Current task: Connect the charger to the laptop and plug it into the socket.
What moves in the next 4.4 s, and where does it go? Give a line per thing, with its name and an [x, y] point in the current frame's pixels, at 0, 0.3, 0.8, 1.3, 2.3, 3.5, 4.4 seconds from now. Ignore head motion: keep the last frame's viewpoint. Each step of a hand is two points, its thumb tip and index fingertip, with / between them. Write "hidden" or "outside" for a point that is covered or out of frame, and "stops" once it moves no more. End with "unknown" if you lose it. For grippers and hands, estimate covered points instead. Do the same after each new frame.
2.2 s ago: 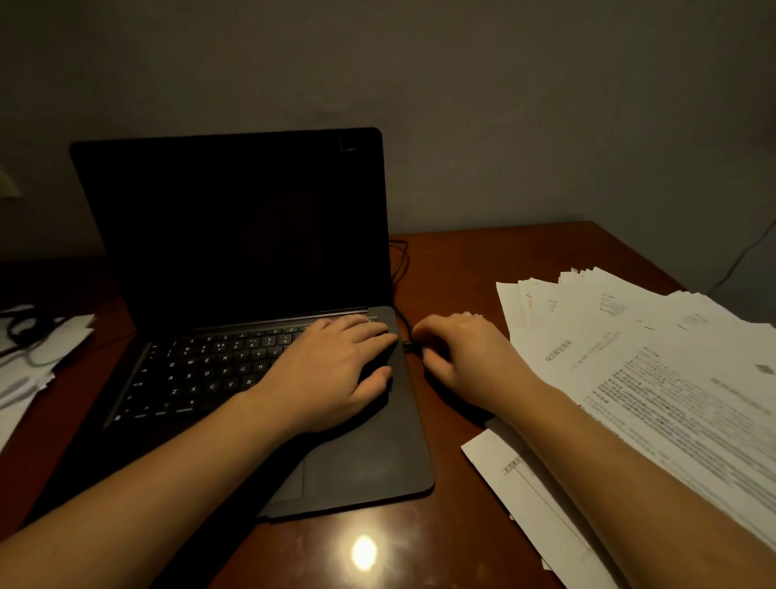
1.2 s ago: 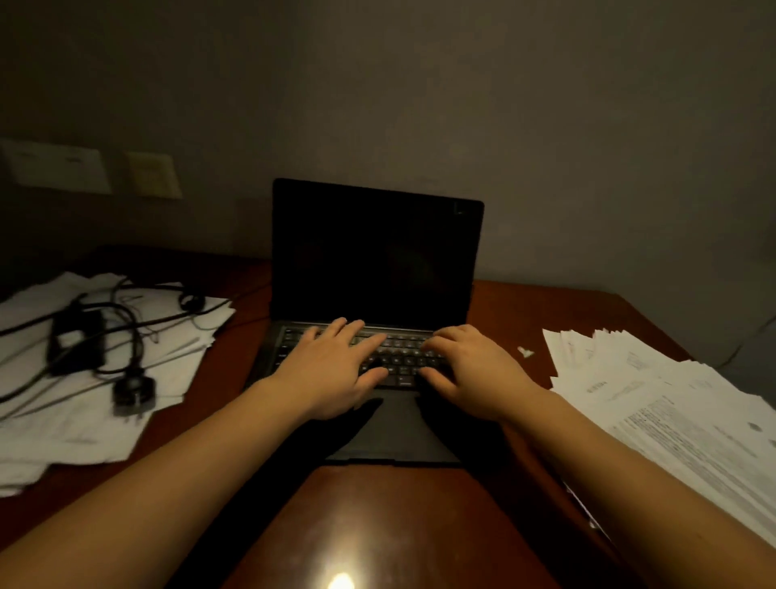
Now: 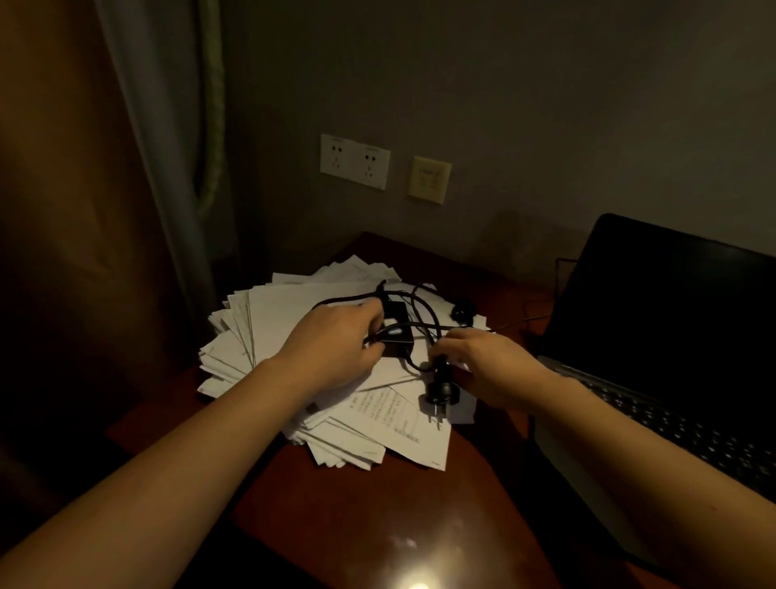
black charger with cable and plug: [404, 333] [416, 316] [439, 279] [431, 273] [426, 254] [431, 271] [464, 271]
left hand: [386, 342]/[380, 327] [396, 324]/[395, 302] [412, 276]/[414, 263] [414, 263]/[423, 268] [383, 199]/[392, 192] [393, 224]/[392, 238] [447, 202]/[467, 191]
right hand: [448, 370]/[424, 349] [455, 336]/[437, 316] [471, 269]/[463, 254] [443, 267]/[440, 268] [447, 141]/[435, 154] [475, 276]/[452, 275] [483, 220]/[485, 209]

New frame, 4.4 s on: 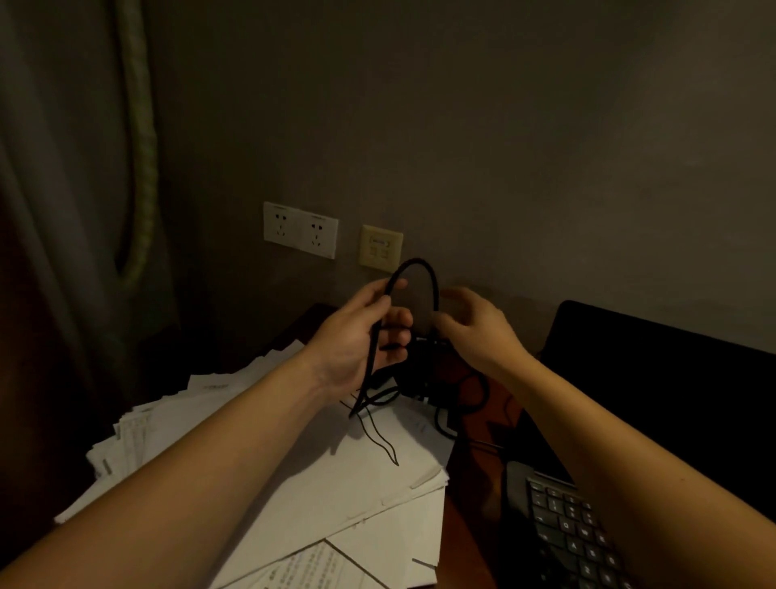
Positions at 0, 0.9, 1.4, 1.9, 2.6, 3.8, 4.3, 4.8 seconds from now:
black charger with cable and plug: [418, 362] [410, 360] [360, 354] [277, 305] [332, 342] [367, 365] stops
left hand: [390, 296]/[412, 283] [378, 340]/[392, 339] [332, 259]/[360, 281] [321, 231]/[321, 257] [282, 243]/[296, 271] [307, 243]/[307, 253] [310, 240]/[308, 244] [309, 235]/[304, 243]
right hand: [435, 307]/[437, 292] [454, 277]/[437, 289] [361, 302]/[351, 294] [276, 343]/[277, 340] [304, 227]/[295, 243] [311, 243]/[315, 259] [311, 239]/[316, 251] [309, 244]/[319, 252]

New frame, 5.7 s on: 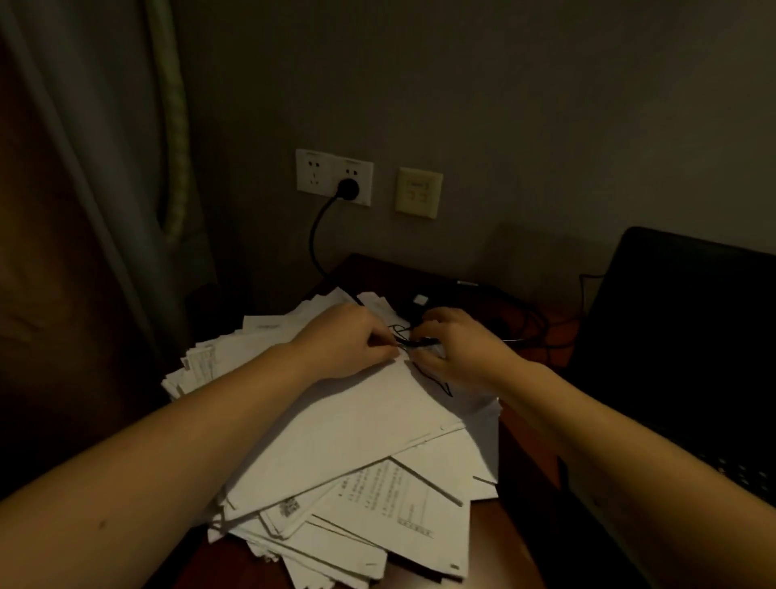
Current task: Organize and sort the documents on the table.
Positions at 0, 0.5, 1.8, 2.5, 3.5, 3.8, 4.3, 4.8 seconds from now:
black charger with cable and plug: [422, 308] [436, 294] [445, 315] stops
bunch of papers including a flag drawing: [346, 419] [346, 419] [378, 433] [402, 432] [380, 411] [393, 402] [385, 419] [384, 412]
left hand: [401, 351]/[398, 345] [419, 323]/[411, 321] [356, 438]/[329, 392] outside/[463, 476] [448, 576]/[452, 491] [422, 547]/[440, 495] [369, 486]/[361, 464] [351, 496]/[340, 511]
right hand: [411, 350]/[410, 336] [431, 323]/[428, 320] [480, 542]/[491, 448] [501, 565]/[497, 466] [486, 555]/[525, 436] [526, 514]/[562, 424] [545, 474]/[492, 490] [513, 497]/[500, 474]

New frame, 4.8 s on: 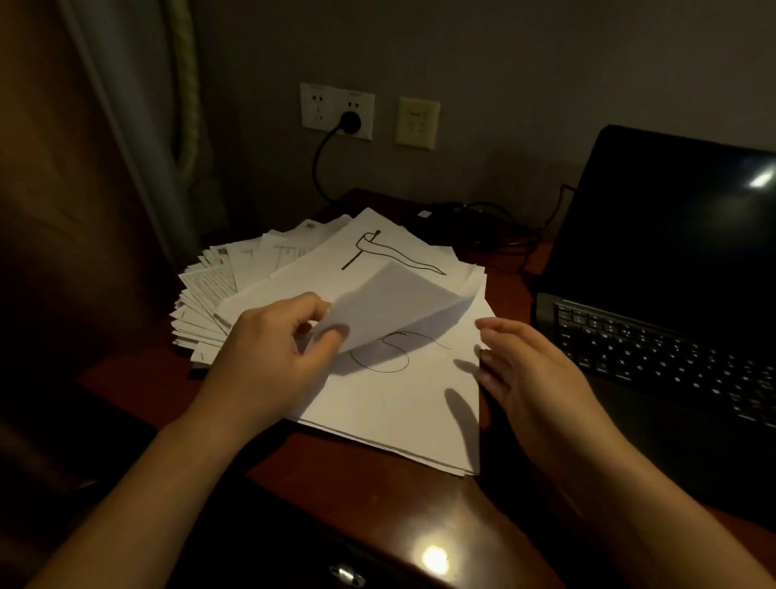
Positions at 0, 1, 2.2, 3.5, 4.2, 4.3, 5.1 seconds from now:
bunch of papers including a flag drawing: [382, 328] [403, 335] [408, 342] [485, 336] [531, 336] [535, 331] [537, 395]
printed contract sheet with QR code: hidden hidden hidden [339, 268] [360, 273] [349, 279] [431, 328]
left hand: [344, 325]/[335, 335] [400, 378]/[430, 343] [420, 402]/[424, 367] [353, 299]/[351, 272] [354, 293]/[349, 299] [331, 260]/[329, 265] [533, 374]/[507, 393]
right hand: [479, 335]/[470, 320] [481, 351]/[526, 289] [473, 375]/[471, 332] [545, 365]/[542, 321] [600, 350]/[598, 339] [600, 357]/[601, 344] [533, 335]/[536, 320]

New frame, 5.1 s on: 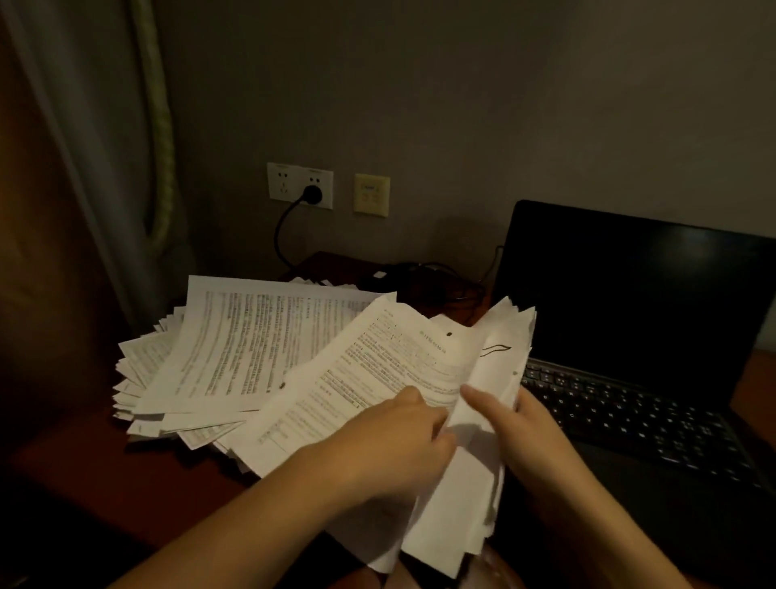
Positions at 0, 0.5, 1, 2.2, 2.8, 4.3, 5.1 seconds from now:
bunch of papers including a flag drawing: [467, 449] [436, 428] [447, 429] [427, 414] [434, 353] [405, 273] [600, 481]
printed contract sheet with QR code: [364, 389] [312, 382] [303, 404] [416, 413] [429, 357] [404, 272] [602, 482]
left hand: [459, 429]/[439, 449] [339, 311]/[320, 297] [343, 324]/[341, 318] [385, 329]/[391, 315] [386, 281]/[390, 273] [350, 302]/[352, 288] [538, 401]/[539, 432]
right hand: [459, 391]/[463, 375] [469, 417]/[473, 392] [488, 407]/[482, 386] [511, 362]/[485, 371] [492, 351]/[488, 328] [432, 296]/[467, 256] [709, 446]/[700, 419]

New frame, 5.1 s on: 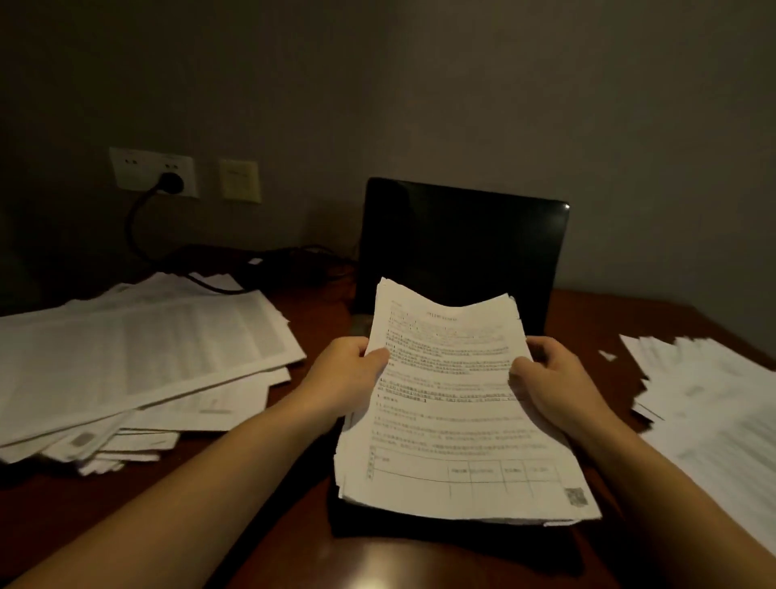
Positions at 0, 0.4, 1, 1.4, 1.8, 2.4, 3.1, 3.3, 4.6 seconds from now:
bunch of papers including a flag drawing: [451, 407] [505, 422] [492, 391] stops
printed contract sheet with QR code: [451, 407] [505, 422] [492, 391] stops
sheets topped by a dense printed table: [145, 352] [145, 352] [145, 352] [154, 344] [143, 353] [162, 386] [159, 380] [161, 376] [152, 368]
left hand: [388, 348]/[392, 374] [439, 367]/[444, 348] [375, 372]/[364, 330] [171, 355]/[166, 325] [129, 352]/[117, 341] [142, 379]/[131, 345] [235, 450]/[248, 397] [214, 430]/[238, 413] [157, 396]/[170, 374]
right hand: [513, 359]/[509, 341] [567, 372]/[558, 356] [420, 375]/[418, 345] [214, 398]/[215, 368] [187, 392]/[204, 373] [231, 390]/[241, 356] [270, 409]/[290, 356] [270, 401]/[288, 358] [256, 403]/[271, 391]

